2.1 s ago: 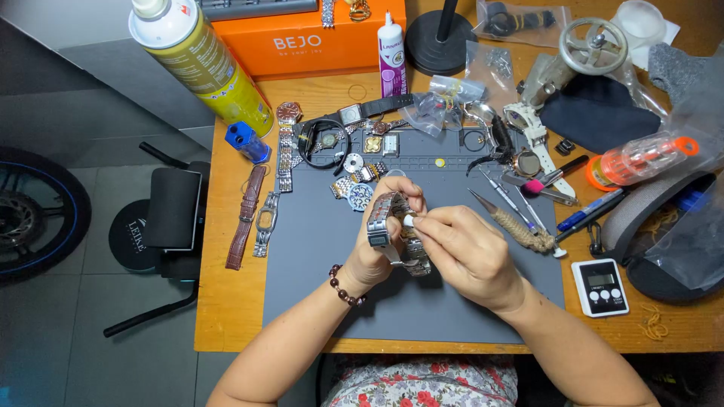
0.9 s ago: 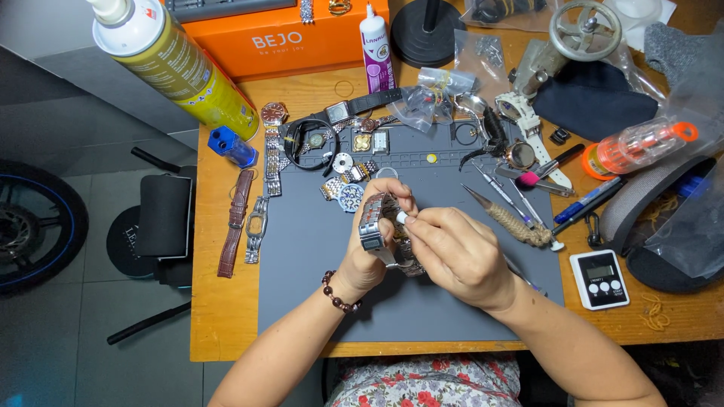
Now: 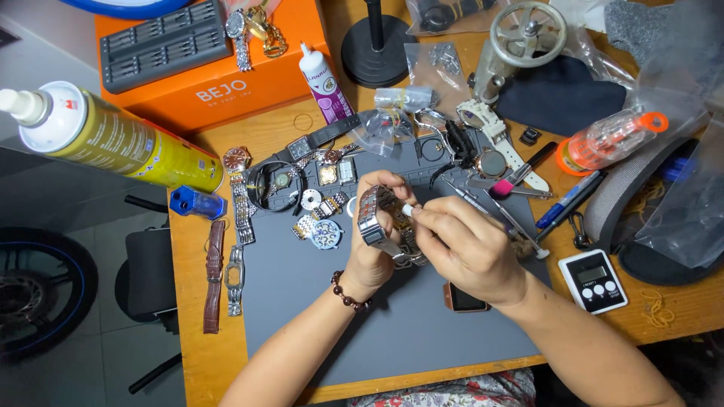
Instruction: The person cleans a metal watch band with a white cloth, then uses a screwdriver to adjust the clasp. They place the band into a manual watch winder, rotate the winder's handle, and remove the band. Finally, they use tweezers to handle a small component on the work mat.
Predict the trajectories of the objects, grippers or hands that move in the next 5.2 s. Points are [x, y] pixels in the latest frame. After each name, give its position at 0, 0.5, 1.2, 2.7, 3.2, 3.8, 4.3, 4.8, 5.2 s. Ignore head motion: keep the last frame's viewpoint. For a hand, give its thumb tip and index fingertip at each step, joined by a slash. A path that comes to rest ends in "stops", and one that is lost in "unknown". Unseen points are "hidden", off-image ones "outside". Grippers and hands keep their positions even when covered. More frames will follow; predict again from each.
silver metal-band wristwatch: [388, 225] [387, 222] [408, 217] [402, 196] [405, 197] stops
small white glue cap: [408, 210] [408, 206] [463, 173] [394, 214] [391, 219] [401, 210] [393, 218] [451, 214] [460, 210]
left hand: [393, 217]/[397, 180] [390, 212]/[397, 179] [387, 185]/[413, 187] [377, 210]/[390, 184] [379, 212]/[392, 186] [379, 214]/[392, 187] [377, 213]/[390, 185] [373, 209]/[386, 194] [380, 216]/[389, 197]
right hand: [420, 208]/[416, 218] [418, 210]/[417, 217] [466, 183]/[465, 168] [400, 208]/[399, 202] [396, 214]/[395, 210] [407, 205]/[404, 203] [397, 213]/[394, 211] [458, 199]/[457, 206] [467, 194]/[463, 201]

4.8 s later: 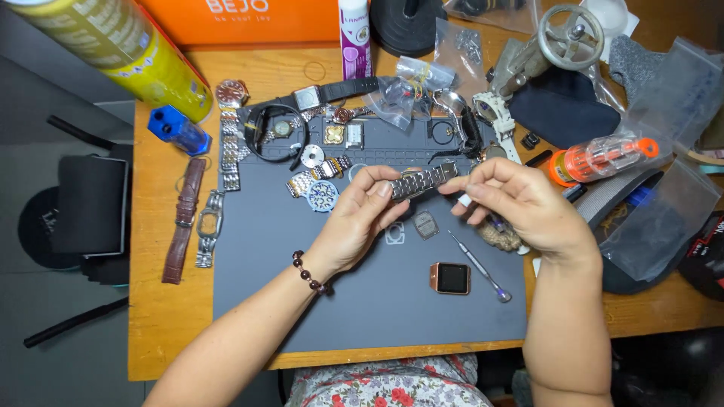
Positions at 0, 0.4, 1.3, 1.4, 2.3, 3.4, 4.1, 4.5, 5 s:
silver metal-band wristwatch: [419, 182] [424, 180] [410, 202] [406, 202] [395, 217] [376, 94] [373, 90] stops
small white glue cap: [465, 200] [476, 197] [451, 217] [440, 220] [479, 177] [402, 14] [386, 20] stops
left hand: [385, 183]/[396, 171] [396, 189]/[403, 174] [382, 192]/[396, 181] [383, 190]/[397, 177] [375, 179]/[398, 187] [398, 63]/[376, 35] stops
right hand: [476, 186]/[473, 193] [486, 183]/[479, 189] [459, 202]/[456, 207] [449, 206]/[446, 212] [496, 158]/[485, 164] outside/[413, 1] [387, 1]/[400, 10] stops

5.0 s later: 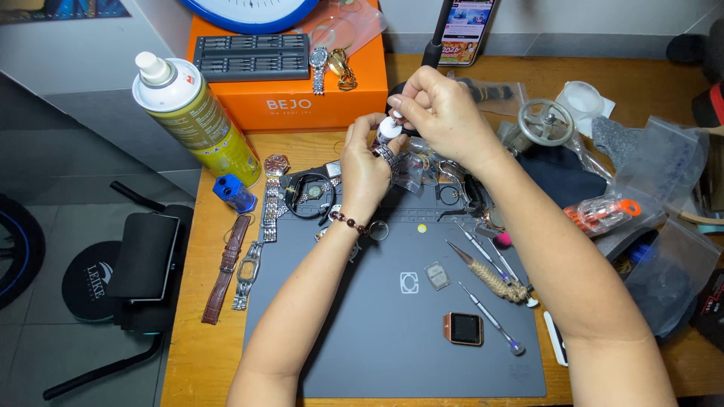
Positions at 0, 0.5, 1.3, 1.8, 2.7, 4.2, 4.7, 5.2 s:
silver metal-band wristwatch: [386, 157] [385, 157] [382, 155] [351, 218] [443, 254] [431, 241] [425, 243] [420, 260]
small white glue cap: [396, 114] [390, 117] [386, 101] [385, 91] stops
left hand: [402, 142]/[385, 122] [402, 141]/[385, 123] [401, 134]/[381, 112] [363, 173]/[349, 148] [439, 265]/[435, 234] [434, 255]/[414, 248] [432, 256]/[422, 240] [402, 234]/[414, 238]
right hand: [397, 102]/[407, 106] [391, 108]/[402, 107] [381, 111]/[385, 112] [381, 118]/[383, 112] [475, 234]/[467, 228] [447, 253]/[439, 238] [446, 253]/[435, 241] [451, 237]/[426, 226]

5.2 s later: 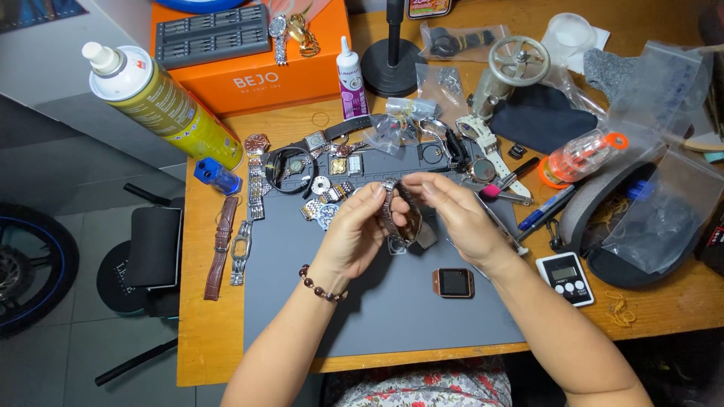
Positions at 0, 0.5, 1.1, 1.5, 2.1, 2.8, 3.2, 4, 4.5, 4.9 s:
silver metal-band wristwatch: [399, 213] [393, 205] [397, 190] [376, 210] [357, 229] [360, 224] [373, 227] [383, 236] [390, 230] [394, 230]
white square watch spacer ring: [397, 245] [397, 245] [397, 245] [397, 245] [399, 240] [424, 196] [407, 210] [392, 217] [385, 221] [388, 222]
left hand: [378, 188]/[392, 192] [369, 185]/[384, 183] [385, 210]/[401, 187] [366, 191]/[390, 176] [345, 196]/[376, 183] [349, 195]/[375, 189] [361, 199]/[386, 196] [378, 207]/[386, 199] [388, 244]/[392, 200] [390, 249]/[394, 203]
right hand: [427, 185]/[404, 179] [411, 188]/[386, 185] [424, 171]/[400, 159] [383, 177]/[366, 163] [397, 253]/[402, 230] [431, 214]/[427, 182] [413, 219]/[411, 193] [395, 218]/[389, 209] [397, 218]/[398, 200] [396, 221]/[399, 194]

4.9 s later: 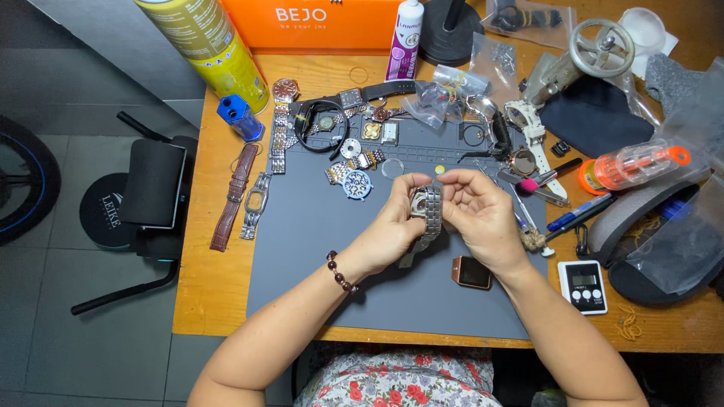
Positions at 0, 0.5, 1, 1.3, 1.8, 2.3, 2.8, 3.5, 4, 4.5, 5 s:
silver metal-band wristwatch: [425, 213] [420, 228] [453, 205] [448, 197] [440, 187] [434, 193] [427, 186] [424, 191] [425, 191] [425, 196] [426, 198]
silver precision screwdriver with purple band: [547, 259] [547, 259] [547, 259] [547, 259] [547, 259] [547, 259] [501, 233] [534, 184] [483, 195] [455, 216] [459, 216]
left hand: [417, 233]/[428, 184] [419, 229]/[424, 192] [443, 217]/[457, 204] [438, 211]/[452, 205] [431, 197]/[447, 193] [428, 197]/[453, 196] [424, 197]/[446, 180] [420, 191]/[450, 186] [414, 175]/[448, 187] [416, 174]/[447, 189] [418, 175]/[444, 195]
right hand: [431, 203]/[439, 175] [443, 221]/[420, 208] [484, 162]/[476, 148] [480, 168]/[480, 142] [467, 182]/[459, 170] [485, 180]/[476, 174] [490, 239]/[502, 236] [529, 177]/[513, 139] [463, 191]/[473, 187] [446, 202]/[454, 204] [444, 204]/[449, 207]

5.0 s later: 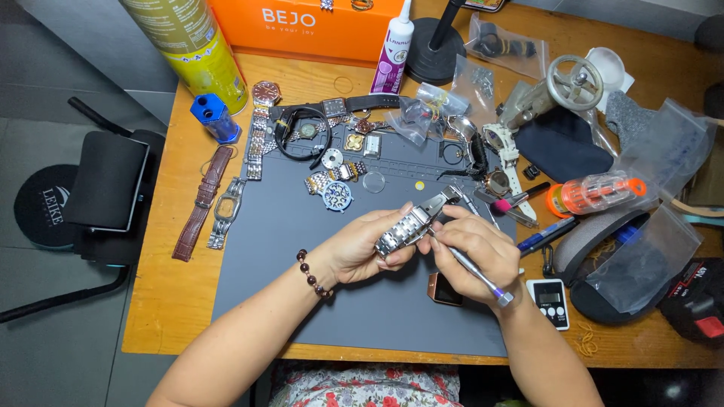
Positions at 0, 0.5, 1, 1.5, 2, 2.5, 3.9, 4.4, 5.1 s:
silver metal-band wristwatch: [412, 225] [414, 225] [405, 223] [423, 205] [411, 229] [394, 235] [393, 233] [394, 234] [395, 227]
silver precision screwdriver with purple band: [472, 268] [478, 264] [447, 293] [505, 227] [500, 235] [499, 270] [458, 270] [450, 282] [477, 279]
left hand: [406, 202]/[430, 224] [406, 203]/[430, 226] [395, 197]/[417, 221] [411, 213]/[428, 190] [405, 234]/[432, 212] [399, 214]/[426, 213] [405, 218]/[420, 210] [409, 225]/[416, 206] [405, 222]/[406, 186]
right hand: [433, 235]/[437, 238] [436, 235]/[438, 238] [416, 262]/[419, 262] [502, 196]/[471, 188] [477, 230]/[466, 209] [461, 271]/[461, 262] [418, 251]/[416, 248] [409, 250]/[409, 250] [427, 244]/[428, 247]

